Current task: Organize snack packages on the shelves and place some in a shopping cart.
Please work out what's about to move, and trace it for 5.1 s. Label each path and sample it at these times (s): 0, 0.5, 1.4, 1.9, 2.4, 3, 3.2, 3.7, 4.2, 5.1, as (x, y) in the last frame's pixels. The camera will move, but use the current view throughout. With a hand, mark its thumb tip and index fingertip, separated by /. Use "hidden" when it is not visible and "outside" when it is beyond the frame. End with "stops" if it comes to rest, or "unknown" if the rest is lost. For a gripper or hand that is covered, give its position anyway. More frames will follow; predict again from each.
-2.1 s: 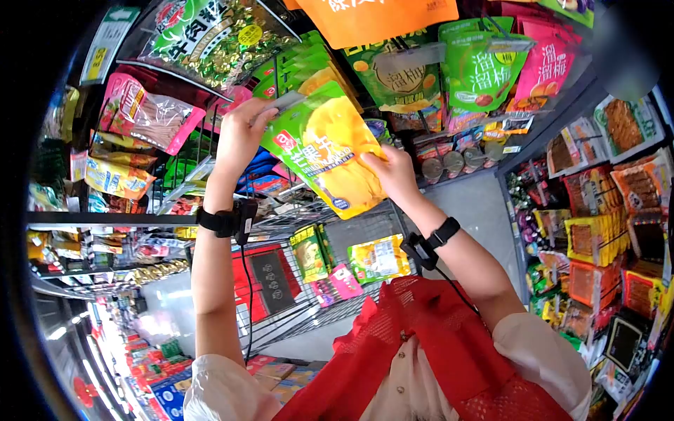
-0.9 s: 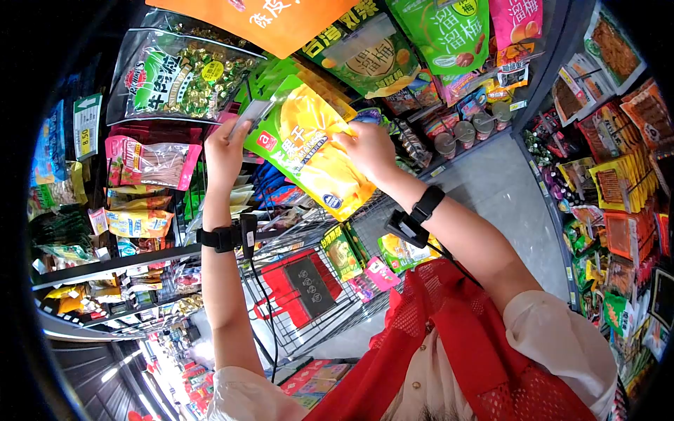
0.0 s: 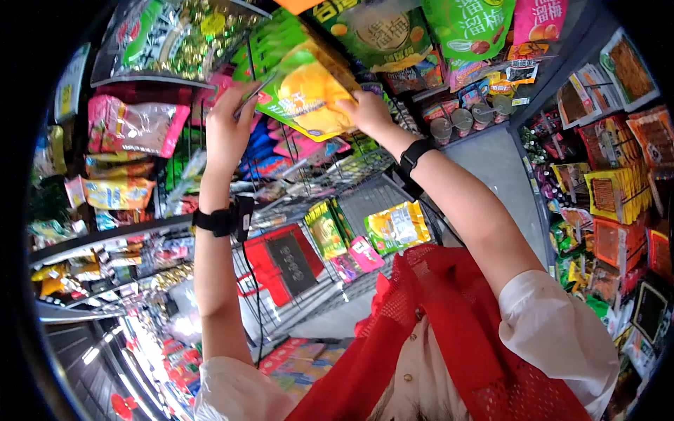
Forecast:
green and yellow dried mango bag: (307, 100) (314, 113) stops
green and yellow dried mango bag: (397, 227) (397, 227) (397, 227) (397, 227) (399, 246) (341, 225) (291, 277) (263, 328) (299, 347) (408, 340)
left hand: (254, 94)/(255, 81) (268, 156)/(262, 125) (317, 301)/(313, 292) (309, 311)/(306, 304) (321, 289)/(319, 283) (308, 286)/(300, 271) (300, 315)/(280, 287) (265, 341)/(264, 331) (285, 351)/(292, 343) (394, 353)/(397, 340)
right hand: (338, 100)/(351, 101) (394, 183)/(397, 180) (407, 257)/(410, 252) (373, 247)/(376, 241) (394, 240)/(390, 226) (339, 239)/(347, 233) (297, 297)/(292, 285) (283, 350)/(277, 343) (329, 369)/(328, 361) (437, 352)/(434, 340)

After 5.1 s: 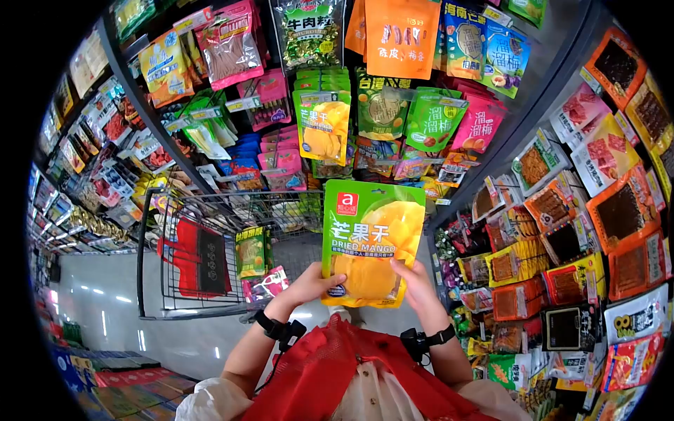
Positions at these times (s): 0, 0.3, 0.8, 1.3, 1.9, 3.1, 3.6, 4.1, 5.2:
green and yellow dried mango bag: (371, 243) (392, 203) (412, 176) (395, 155) (346, 125) (332, 128) (331, 119) stops
left hand: (343, 277)/(345, 271) (344, 189)/(343, 170) (359, 117)/(342, 96) (358, 120)/(355, 102) (335, 98)/(341, 79) (336, 99)/(341, 81) (321, 129)/(321, 103) (236, 264)/(228, 240) (239, 274)/(239, 269)
right hand: (393, 258)/(389, 253) (407, 217)/(405, 212) (428, 183)/(426, 183) (417, 157)/(414, 159) (371, 125)/(368, 127) (355, 126)/(361, 133) (403, 193)/(408, 191) (405, 328)/(403, 333) (332, 303)/(334, 283)

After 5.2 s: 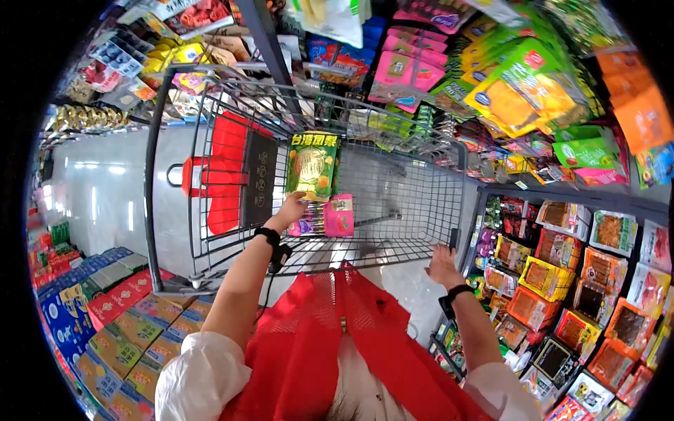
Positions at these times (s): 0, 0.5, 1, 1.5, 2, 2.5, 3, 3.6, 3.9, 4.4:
dark green pineapple plum bag: (312, 166) (315, 161) (324, 144) (541, 255) (595, 337) (591, 248) (587, 180) (599, 141) (606, 128) (600, 126)
left hand: (306, 202)/(303, 192) (306, 183)/(306, 180) (307, 157)/(307, 154) (521, 305)/(524, 283) (571, 331)/(585, 312) (598, 264)/(600, 249) (601, 182)/(598, 172) (635, 123)/(633, 122) (638, 128)/(635, 124) (637, 128)/(635, 126)
right hand: (425, 268)/(435, 244) (423, 266)/(435, 244) (435, 254)/(445, 235) (550, 292)/(537, 272) (590, 355)/(598, 345) (611, 271)/(611, 265) (616, 196)/(612, 193) (622, 157)/(615, 157) (629, 145)/(623, 146) (627, 142)/(619, 146)

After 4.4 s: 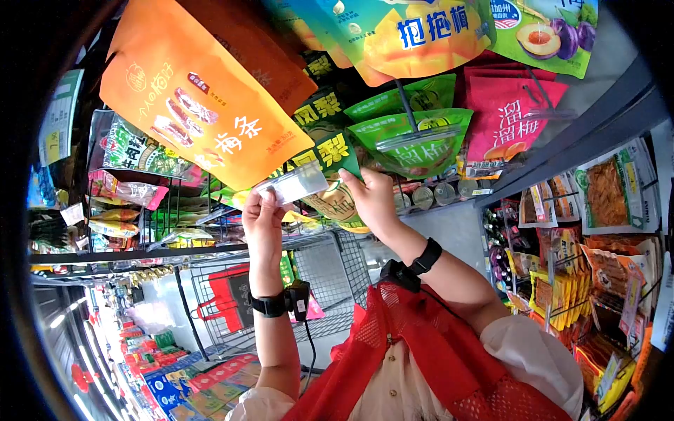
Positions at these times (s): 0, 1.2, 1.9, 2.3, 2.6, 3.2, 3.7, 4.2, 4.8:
dark green pineapple plum bag: (332, 181) (327, 191) (336, 151) (335, 132) (328, 140) (310, 174) stops
dark green pineapple plum bag: (286, 269) (286, 269) (286, 269) (286, 269) (286, 269) (286, 269) (286, 269) (286, 269) (301, 284)
left hand: (265, 190)/(271, 184) (263, 204)/(273, 192) (338, 150)/(318, 125) (339, 131)/(316, 108) (351, 173)/(331, 148) (302, 326)/(286, 312) (259, 378)/(255, 372) (248, 331)/(245, 326) (248, 325)/(248, 321)
right hand: (341, 170)/(349, 182) (337, 173)/(343, 184) (385, 208)/(399, 182) (414, 223)/(425, 200) (413, 235)/(422, 213) (335, 310)/(336, 298) (289, 366)/(289, 360) (284, 309)/(286, 308) (283, 301)/(286, 302)

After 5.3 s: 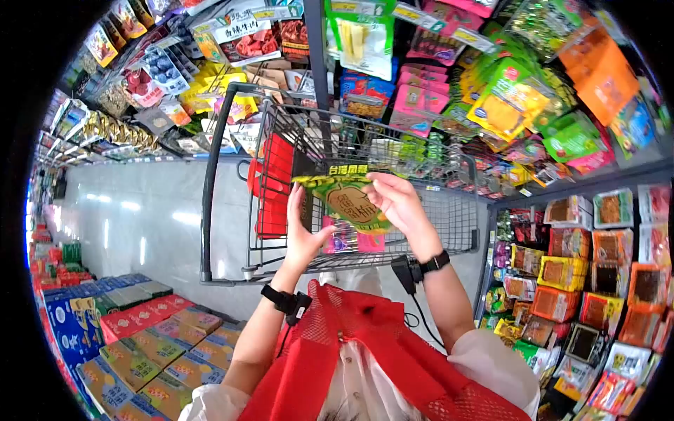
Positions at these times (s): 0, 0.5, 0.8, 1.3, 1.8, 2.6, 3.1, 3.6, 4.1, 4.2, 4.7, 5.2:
dark green pineapple plum bag: (348, 201) (372, 202) (372, 202) (382, 209) (447, 165) (536, 253) (591, 291) (594, 266) (603, 219) (599, 211) (593, 168) (586, 134)
left hand: (335, 224)/(300, 183) (345, 201)/(333, 183) (356, 194)/(351, 193) (351, 216)/(344, 215) (443, 185)/(443, 181) (552, 277)/(542, 234) (587, 312)/(588, 298) (593, 278)/(590, 270) (608, 222)/(606, 211) (604, 210)/(602, 201) (600, 130)/(591, 117) (599, 114)/(598, 113)
right hand: (377, 182)/(368, 176) (438, 272)/(439, 261) (465, 275)/(461, 268) (477, 213)/(472, 211) (494, 199)/(489, 192) (556, 279)/(551, 279) (595, 317)/(594, 306) (599, 286)/(599, 279) (613, 225)/(613, 219) (611, 216)/(609, 211) (606, 173)/(603, 171) (602, 135)/(596, 138)

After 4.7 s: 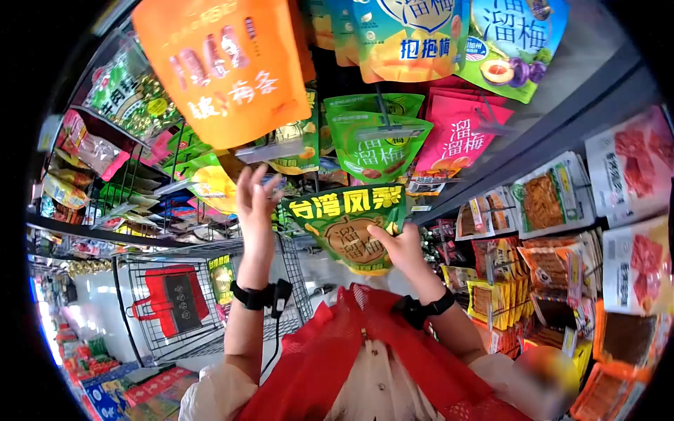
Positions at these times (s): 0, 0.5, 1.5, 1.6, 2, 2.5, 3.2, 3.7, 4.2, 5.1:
dark green pineapple plum bag: (351, 226) (320, 172) (299, 192) (301, 194) (302, 189) (308, 143) (297, 160) stops
left hand: (266, 189)/(257, 172) (256, 160)/(257, 156) (269, 171)/(264, 162) (270, 173)/(264, 160) (272, 159)/(265, 148) (317, 137)/(290, 119) (324, 175)/(306, 146) (307, 277)/(297, 254) (271, 383)/(264, 373) (189, 390)/(185, 384)
right hand: (372, 227)/(373, 222) (329, 162)/(333, 169) (307, 170)/(310, 172) (309, 171)/(311, 174) (308, 166)/(311, 168) (310, 156)/(320, 154) (360, 208)/(359, 207) (394, 273)/(389, 269) (418, 316)/(420, 312) (227, 334)/(231, 331)

